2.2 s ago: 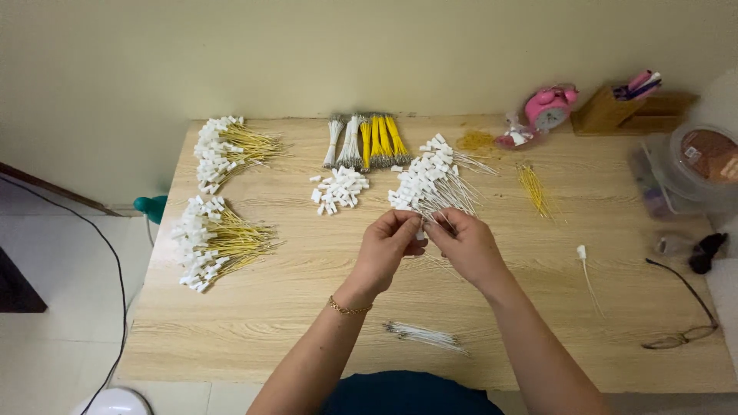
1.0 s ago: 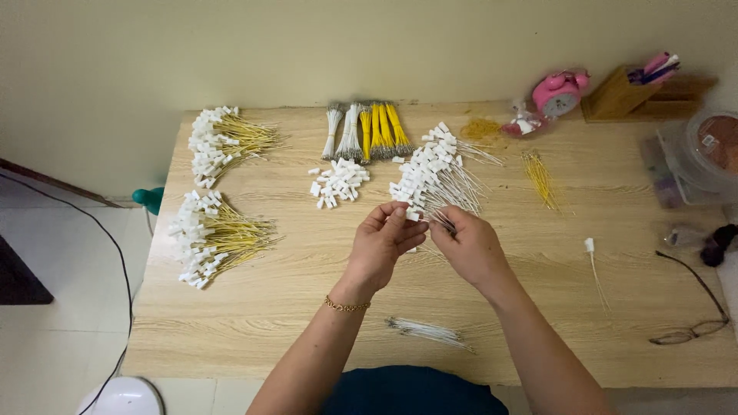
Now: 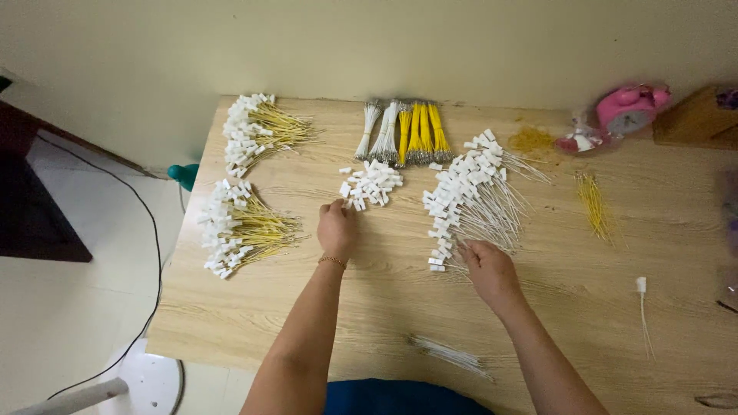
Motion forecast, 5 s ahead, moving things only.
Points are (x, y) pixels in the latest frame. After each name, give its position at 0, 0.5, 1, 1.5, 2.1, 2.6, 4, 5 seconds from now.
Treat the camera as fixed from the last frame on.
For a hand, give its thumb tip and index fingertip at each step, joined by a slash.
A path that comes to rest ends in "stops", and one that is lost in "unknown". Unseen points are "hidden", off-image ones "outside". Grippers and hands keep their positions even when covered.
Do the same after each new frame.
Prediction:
small bunch of white wires: (470, 250) (489, 237) (493, 249) (505, 253) (495, 254) (487, 252) (485, 246) (496, 263)
left hand: (352, 208)/(344, 205) (396, 213)/(395, 205) (459, 241)/(460, 230) (456, 243)/(458, 233) (444, 235)/(451, 227) (452, 235)/(454, 230) (387, 223)/(384, 215) (463, 263)/(464, 258)
right hand: (466, 252)/(465, 248) (468, 242)/(468, 236) (476, 258)/(476, 245) (483, 257)/(483, 249) (476, 257)/(478, 248) (471, 256)/(472, 252) (468, 251)/(470, 249) (474, 272)/(476, 264)

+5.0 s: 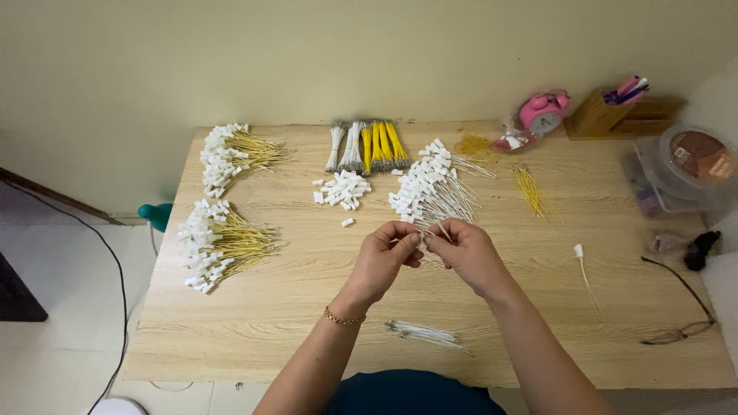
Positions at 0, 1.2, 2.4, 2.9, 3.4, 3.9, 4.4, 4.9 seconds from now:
small bunch of white wires: (443, 233) (440, 238) (423, 247) (428, 246) (431, 236) (434, 237) (448, 235) (443, 238)
white plastic connector: (347, 221) (347, 221) (347, 221) (340, 230) (382, 231) (411, 244) (401, 233) (404, 235)
left hand: (417, 236)/(418, 234) (404, 227)/(405, 222) (402, 239)/(399, 240) (341, 237)/(336, 228) (386, 238)/(385, 225) (407, 239)/(411, 233) (403, 240)/(403, 226) (402, 240)/(404, 228)
right hand: (427, 243)/(428, 237) (424, 249)/(428, 244) (415, 252)/(417, 251) (427, 246)/(422, 244) (422, 239)/(420, 238) (423, 248)/(420, 240) (434, 240)/(429, 238) (430, 246)/(424, 244)

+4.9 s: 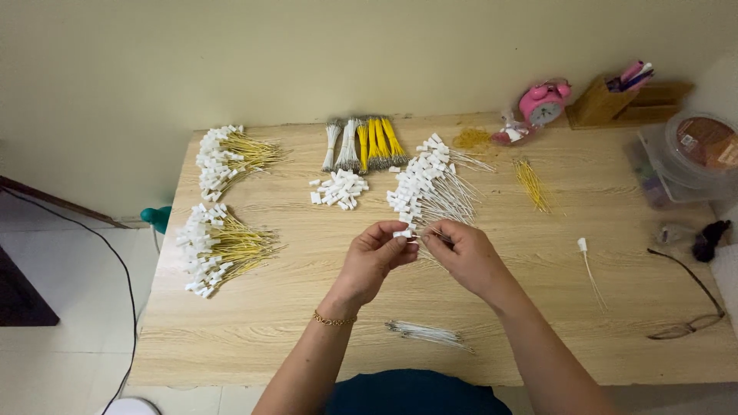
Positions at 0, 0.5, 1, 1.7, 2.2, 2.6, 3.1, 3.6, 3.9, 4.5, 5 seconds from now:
small bunch of white wires: (442, 236) (435, 235) (423, 237) (429, 238) (433, 225) (440, 228) (440, 243) (440, 242) (435, 242) (429, 239) (422, 244)
left hand: (401, 239)/(403, 226) (403, 237)/(406, 226) (405, 236)/(407, 228) (348, 222)/(336, 219) (343, 220)/(336, 216) (393, 230)/(393, 213) (399, 240)/(400, 227) (395, 239)/(400, 226) (398, 240)/(403, 232) (397, 234)/(401, 229) (400, 242)/(401, 238)
right hand: (429, 244)/(423, 242) (425, 241)/(429, 243) (416, 242)/(420, 241) (427, 242)/(428, 234) (422, 228)/(419, 223) (429, 234)/(426, 230) (429, 247)/(425, 248) (433, 248)/(427, 250) (430, 245)/(424, 247) (426, 241)/(424, 243) (419, 249)/(416, 248)

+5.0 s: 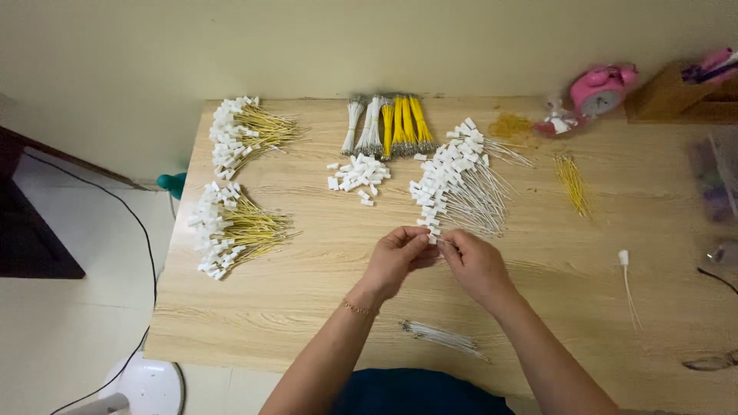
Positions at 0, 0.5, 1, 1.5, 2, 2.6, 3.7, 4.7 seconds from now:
bundle of white wires: (442, 337) (442, 337) (442, 337) (442, 337) (442, 337) (442, 337) (445, 326) (453, 289)
small bunch of white wires: (449, 243) (452, 243) (465, 230) (471, 244) (466, 248) (461, 242) hidden hidden
left hand: (424, 237)/(425, 232) (363, 216)/(364, 209) (393, 216)/(397, 214) (412, 225)/(429, 225) (414, 224)/(430, 226) (422, 224)/(433, 229) (366, 207)/(364, 202) (380, 230)/(387, 227)
right hand: (445, 248)/(442, 246) (451, 248)/(446, 240) (457, 237)/(452, 229) (462, 249)/(459, 250) (459, 253)/(452, 246) (454, 246)/(452, 244) (436, 338)/(436, 318) (445, 286)/(440, 284)

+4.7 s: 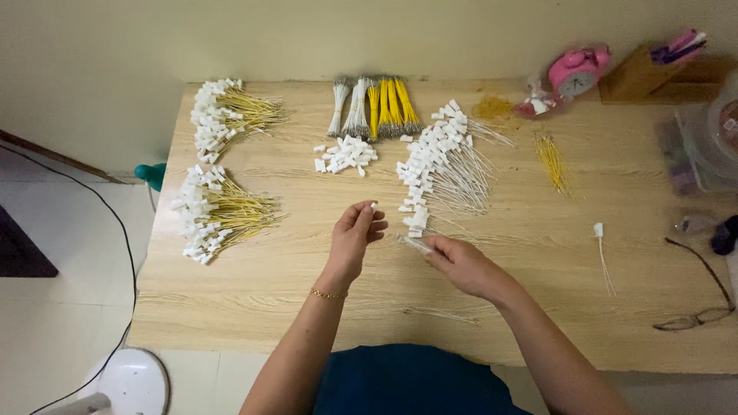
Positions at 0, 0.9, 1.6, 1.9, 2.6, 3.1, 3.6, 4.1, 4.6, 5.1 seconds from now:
bundle of white wires: (438, 254) (447, 237) (460, 229) (457, 231) (444, 227) (442, 235) (467, 212) stops
white plastic connector: (374, 206) (418, 234) (415, 225) (419, 228) (423, 222) (415, 229) hidden hidden hidden hidden
left hand: (368, 207)/(375, 205) (417, 233)/(417, 227) (416, 227)/(414, 218) (417, 230)/(418, 220) (418, 223)/(418, 219) (383, 202)/(374, 197) (359, 191)/(354, 192) (415, 207)/(421, 198) (425, 211)/(432, 210) (416, 204)/(420, 199)
right hand: (431, 258)/(426, 257) (438, 240)/(433, 241) (445, 237)/(443, 234) (436, 240)/(445, 236) (428, 234)/(436, 234) (435, 237)/(437, 245) (456, 207)/(447, 212) (443, 213)/(448, 218) (443, 223)/(443, 219) (452, 220)/(447, 216)

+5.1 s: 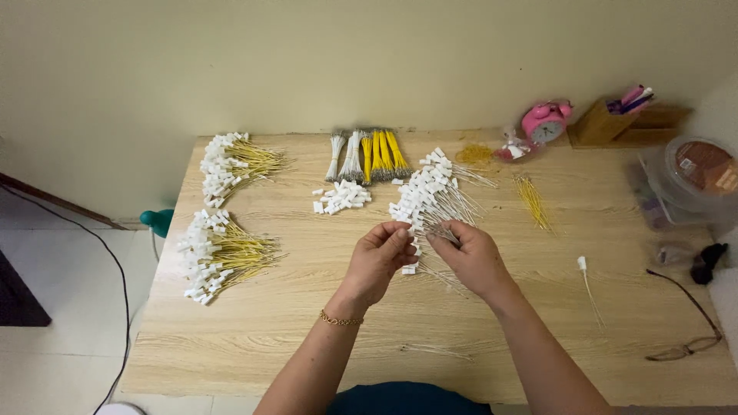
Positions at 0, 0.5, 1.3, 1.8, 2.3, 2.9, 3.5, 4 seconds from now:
bundle of white wires: (447, 236) (446, 235) (442, 232) (506, 222) (506, 232) (487, 251) (476, 253) (471, 254)
pile of white plastic connectors: (343, 197) (343, 197) (343, 197) (343, 197) (343, 197) (340, 198) (342, 220) (338, 229)
white plastic connector: (411, 233) (411, 233) (419, 232) (404, 279) stops
left hand: (404, 230)/(408, 225) (405, 234)/(406, 229) (416, 228)/(414, 228) (421, 236)/(420, 229) (424, 295)/(426, 294) (363, 203)/(363, 188) (363, 221)/(362, 205) (372, 194)/(348, 189)
right hand: (436, 242)/(432, 239) (433, 242)/(434, 246) (433, 236)/(434, 237) (497, 213)/(491, 223) (495, 226)/(493, 230) (477, 243)/(473, 249) (466, 249)/(462, 250) (461, 252)/(457, 252)

